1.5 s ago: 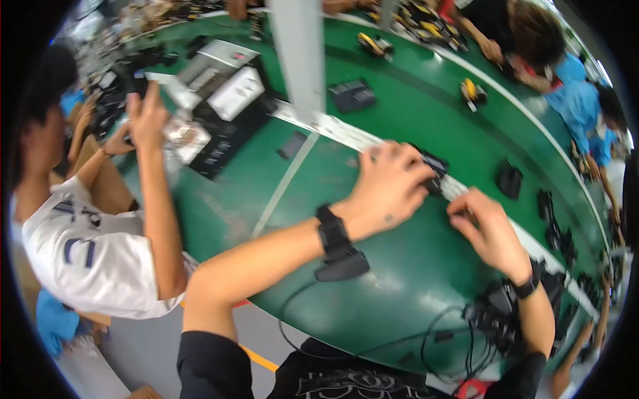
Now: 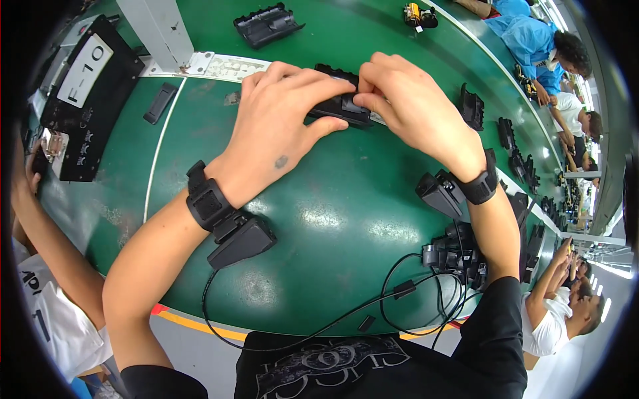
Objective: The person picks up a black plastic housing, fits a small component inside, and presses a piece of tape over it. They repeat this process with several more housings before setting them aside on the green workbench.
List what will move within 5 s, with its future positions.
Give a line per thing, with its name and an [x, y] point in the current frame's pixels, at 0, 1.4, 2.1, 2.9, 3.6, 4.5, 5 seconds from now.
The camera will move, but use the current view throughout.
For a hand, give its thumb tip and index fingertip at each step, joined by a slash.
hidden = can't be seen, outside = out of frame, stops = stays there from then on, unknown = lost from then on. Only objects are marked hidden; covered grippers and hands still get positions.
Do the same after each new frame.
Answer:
black plastic housing: [341, 98] [395, 91] stops
black plastic housing: [268, 26] [268, 26] [346, 59] [322, 58] [396, 58] stops
left hand: [339, 123]/[347, 85] [284, 53]/[291, 31] [306, 103]/[313, 93] [295, 98]/[292, 75] [273, 75]/[282, 42] [304, 111]/[322, 84] [318, 105]/[334, 82]
right hand: [358, 97]/[372, 89] [436, 249]/[442, 214] [428, 244]/[431, 234] [380, 184]/[388, 172] [399, 245]/[412, 234] [410, 273]/[417, 266] [418, 263]/[425, 255]

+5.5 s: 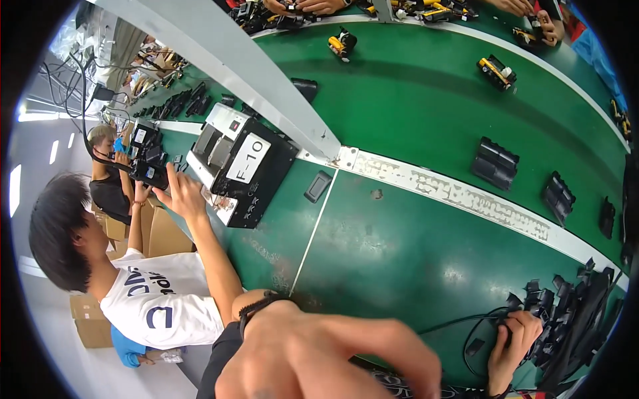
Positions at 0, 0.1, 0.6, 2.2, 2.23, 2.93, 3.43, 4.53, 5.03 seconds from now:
black plastic housing: [304, 90] [304, 90] [304, 90] [304, 90] [304, 90] [334, 95] [397, 107] hidden [406, 112]
small black plastic component: hidden hidden hidden hidden hidden hidden hidden [399, 78] [363, 105]
right hand: [502, 331]/[508, 326] [504, 331]/[510, 327] [503, 324]/[510, 319] [507, 317]/[513, 313] [506, 318]/[511, 313] [501, 317]/[507, 313] [499, 315]/[505, 312] [397, 78]/[395, 85] [361, 102]/[370, 104]

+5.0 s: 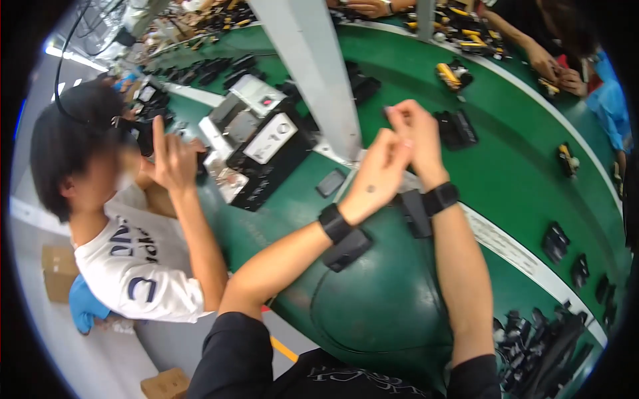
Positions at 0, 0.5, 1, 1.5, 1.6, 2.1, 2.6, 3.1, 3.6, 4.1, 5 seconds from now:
black plastic housing: hidden hidden hidden hidden hidden hidden [365, 127] [365, 127] [365, 127] [451, 231] [450, 246]
small black plastic component: [388, 111] [393, 108] [396, 108] [397, 109] [397, 108] [403, 103] [417, 95] [432, 125] [448, 163] [462, 211] [460, 235]
left hand: [408, 139]/[398, 152] [410, 144]/[400, 155] [411, 144]/[400, 155] [416, 148]/[401, 158] [417, 148]/[401, 157] [415, 148]/[401, 155] [416, 153]/[406, 162] [409, 142]/[400, 145] [421, 150]/[412, 152] [431, 221]/[450, 203] [443, 264]/[447, 231]
right hand: [388, 107]/[395, 111] [393, 107]/[398, 109] [392, 107]/[399, 107] [393, 110]/[400, 110] [393, 110]/[399, 111] [398, 102]/[406, 104] [410, 93]/[414, 96] [389, 114]/[394, 108] [410, 137]/[410, 125] [466, 228]/[463, 222] [459, 252]/[465, 246]

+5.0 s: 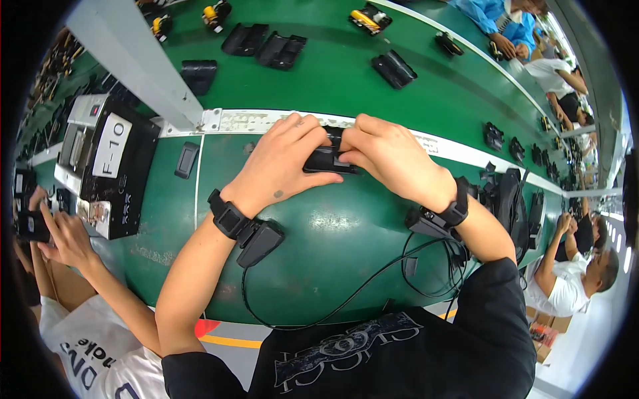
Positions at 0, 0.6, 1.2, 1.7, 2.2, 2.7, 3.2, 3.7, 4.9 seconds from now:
black plastic housing: [329, 152] [327, 152] [327, 148] [329, 141] [395, 78] [447, 92] stops
black plastic housing: [282, 50] [282, 50] [282, 50] [282, 50] [282, 50] [330, 58] [415, 71] stops
black plastic housing: [245, 40] [245, 40] [245, 40] [245, 40] [245, 40] [245, 40] [245, 40] [304, 39] [367, 45]
black plastic housing: [199, 76] [199, 76] [199, 76] [199, 76] [199, 76] [199, 76] [199, 76] [199, 76] [280, 76]
small black plastic component: [337, 143] [331, 138] [331, 131] [333, 123] hidden hidden hidden hidden hidden
left hand: [336, 178]/[322, 146] [330, 177]/[320, 144] [331, 170]/[320, 140] [332, 164]/[322, 136] [324, 140]/[314, 117] [316, 133]/[311, 119] [315, 131]/[309, 121] [276, 98]/[272, 88] [281, 104]/[272, 103]
right hand: [345, 159]/[349, 149] [341, 152]/[345, 141] [346, 148]/[348, 139] [342, 139]/[348, 126] [404, 86]/[411, 79] [347, 78]/[346, 63] [388, 57]/[389, 51] [310, 55]/[310, 48] [298, 93]/[288, 74]

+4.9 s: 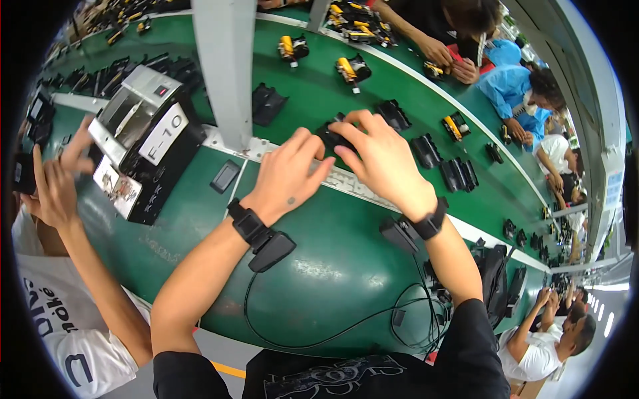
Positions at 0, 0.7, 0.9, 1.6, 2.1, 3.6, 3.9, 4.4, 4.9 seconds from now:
black plastic housing: [336, 135] [462, 178] stops
black plastic housing: [266, 104] [283, 105] [325, 99] [438, 158] stops
black plastic housing: hidden [254, 93] [254, 93] [273, 100] [335, 104] hidden [422, 145] stops
black plastic housing: hidden hidden hidden hidden hidden [223, 98] [222, 104] [286, 118] [355, 193]
left hand: [323, 157]/[316, 153] [326, 181]/[311, 183] [323, 182]/[308, 183] [304, 160]/[287, 167] [294, 134]/[285, 138] [281, 149]/[280, 145] [280, 157]/[278, 154] [280, 144]/[287, 135] [323, 184]/[342, 172]
right hand: [341, 152]/[338, 132] [293, 125]/[275, 105] [327, 118]/[315, 105] [275, 120]/[274, 111] [333, 129]/[336, 121] [284, 93]/[278, 85] [241, 104]/[234, 99] [299, 120]/[288, 114] [435, 244]/[434, 229]

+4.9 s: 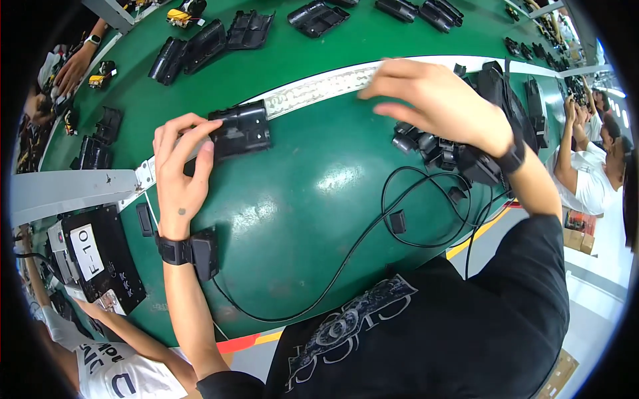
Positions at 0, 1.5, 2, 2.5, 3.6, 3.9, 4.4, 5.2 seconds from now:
black plastic housing: [240, 130] [252, 141] [253, 144] [254, 135] [228, 26] [228, 26] hidden hidden
black plastic housing: [108, 124] [108, 124] [108, 124] [108, 124] [122, 104] [123, 102] [136, 103] [163, 106]
left hand: [210, 148]/[214, 122] [267, 162]/[253, 132] [270, 166]/[253, 133] [257, 148]/[231, 115] [247, 146]/[241, 140] [249, 145]/[244, 141] stops
right hand: [386, 109]/[368, 92] [287, 132]/[283, 119] [271, 133]/[274, 123] [275, 121]/[274, 109] [192, 85]/[172, 79] [187, 85]/[177, 79] [197, 84]/[189, 73] [231, 64]/[221, 60]

